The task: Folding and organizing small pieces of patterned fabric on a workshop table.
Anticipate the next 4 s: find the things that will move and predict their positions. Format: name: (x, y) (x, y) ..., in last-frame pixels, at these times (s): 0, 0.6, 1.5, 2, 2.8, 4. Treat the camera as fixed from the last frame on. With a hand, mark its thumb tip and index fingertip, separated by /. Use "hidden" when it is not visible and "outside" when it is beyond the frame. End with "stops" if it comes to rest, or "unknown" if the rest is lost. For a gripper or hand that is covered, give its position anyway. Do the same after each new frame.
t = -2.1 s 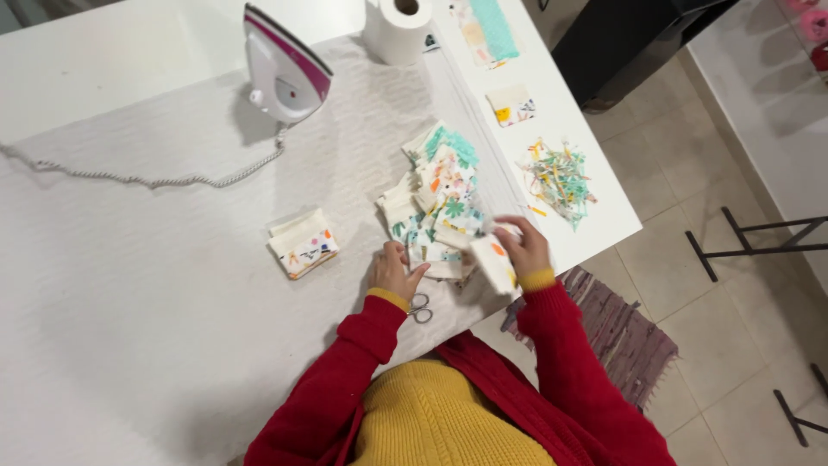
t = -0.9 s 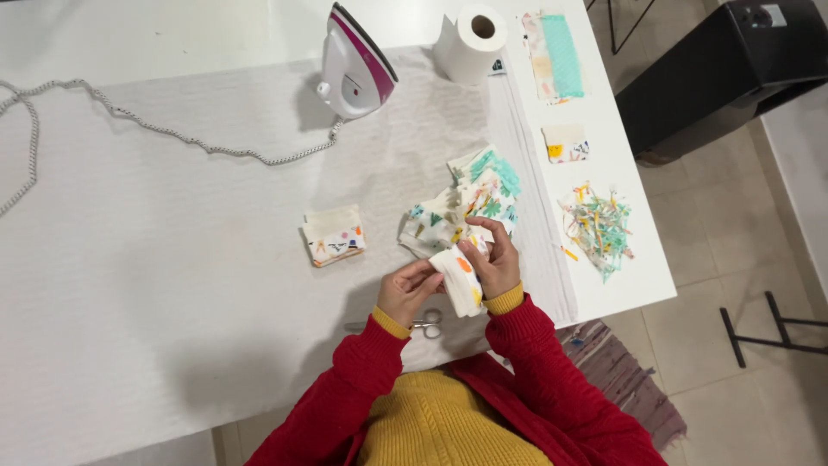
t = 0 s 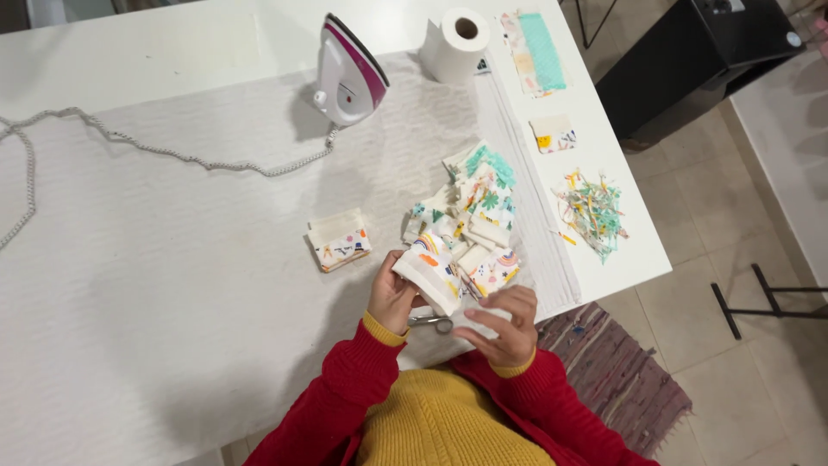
folded white fabric with rainbow print: (430, 276) (438, 279) (454, 281) (443, 275) (447, 274) (448, 291)
left hand: (423, 274)/(419, 258) (428, 281)/(425, 261) (445, 284)/(439, 277) (446, 264)/(433, 248) (449, 259)/(442, 239) (436, 303)/(451, 296)
right hand: (451, 332)/(470, 316) (493, 364)/(497, 352) (461, 330)/(492, 300) (458, 306)/(458, 300) (460, 275)/(465, 257) (453, 289)/(445, 270)

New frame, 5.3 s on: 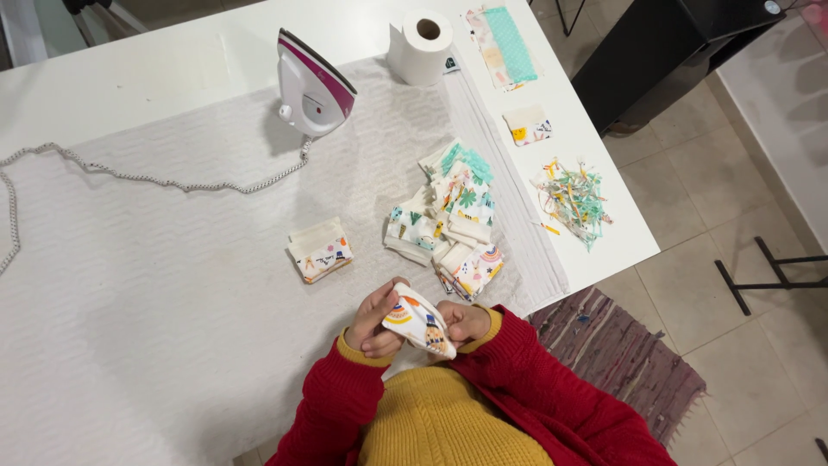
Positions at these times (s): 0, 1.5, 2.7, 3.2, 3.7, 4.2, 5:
folded white fabric with rainbow print: (419, 321) (420, 311) (403, 290) (402, 292) (400, 292) (408, 276) (398, 254)
left hand: (387, 291)/(406, 289) (393, 307)/(395, 298) (397, 295)/(393, 284) (383, 283)/(383, 281) (369, 273)/(373, 282) (390, 289)/(387, 292) (377, 269)/(383, 252)
right hand: (454, 329)/(436, 345) (438, 293)/(429, 289) (419, 296)/(411, 298) (420, 282)/(412, 278) (417, 275)/(416, 263) (436, 261)/(432, 251) (448, 258)/(435, 254)

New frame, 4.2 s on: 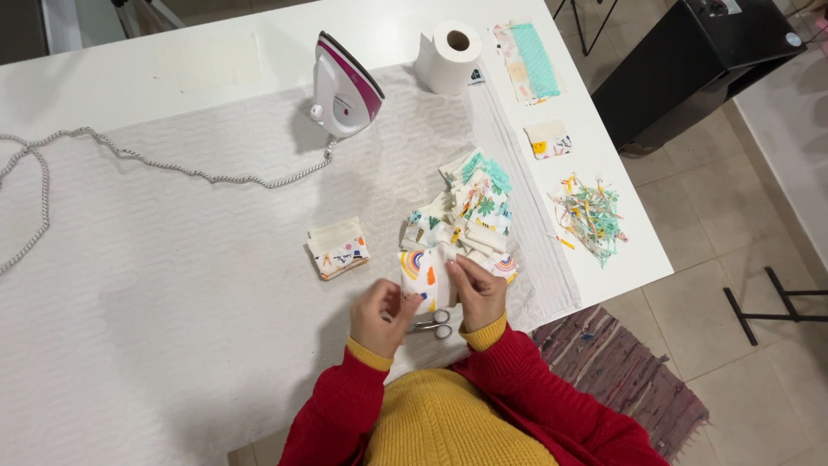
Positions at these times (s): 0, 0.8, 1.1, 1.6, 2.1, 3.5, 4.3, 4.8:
folded white fabric with rainbow print: (426, 278) (417, 256) (427, 270) (424, 296) (417, 294) (340, 243) (339, 252) (339, 252)
folded white fabric with sun and rainbow print: (495, 267) (495, 267) (495, 267) (495, 267) (495, 267) (483, 271) (487, 276) (468, 305)
left hand: (406, 290)/(402, 294) (393, 270)/(400, 254) (456, 319)/(447, 279) (410, 272)/(407, 278) (391, 274)/(398, 282) (379, 253)/(356, 223) (443, 306)/(455, 287) (452, 294)/(464, 290)
right hand: (452, 266)/(448, 256) (466, 263)/(453, 259) (459, 267)/(450, 281) (446, 261)/(438, 282) (441, 251)/(444, 275) (502, 283)/(507, 268) (496, 283)/(498, 274) (491, 284)/(494, 279)

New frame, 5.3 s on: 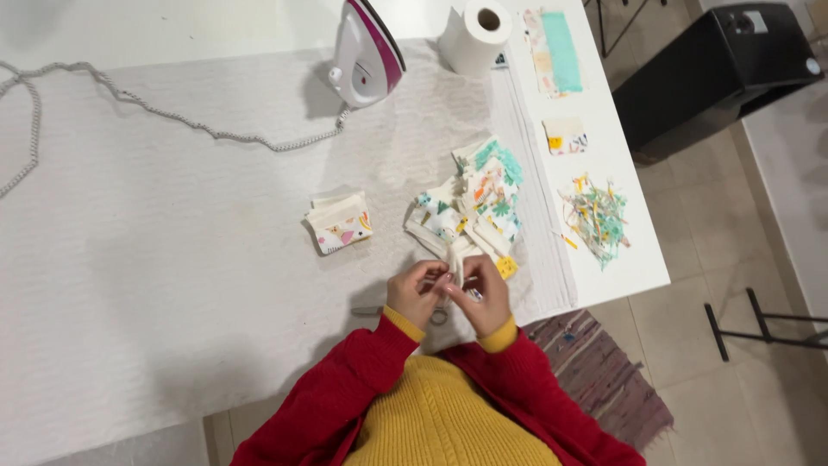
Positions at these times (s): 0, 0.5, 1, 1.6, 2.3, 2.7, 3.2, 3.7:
folded white fabric with sun and rainbow print: (459, 273) (431, 269) (429, 281) (446, 284) (426, 295) (435, 299) (438, 300) (442, 301)
left hand: (447, 277)/(445, 269) (438, 265)/(426, 255) (433, 264)/(418, 268) (436, 293)/(441, 281) (397, 278)/(405, 307) (400, 285)/(421, 308) (412, 292)/(443, 313) (405, 283)/(429, 302)
right hand: (452, 282)/(465, 270) (442, 297)/(440, 282) (433, 290)/(440, 278) (453, 277)/(460, 265) (456, 294)/(436, 305) (457, 287)/(435, 305) (462, 275)/(441, 297) (474, 282)/(467, 313)

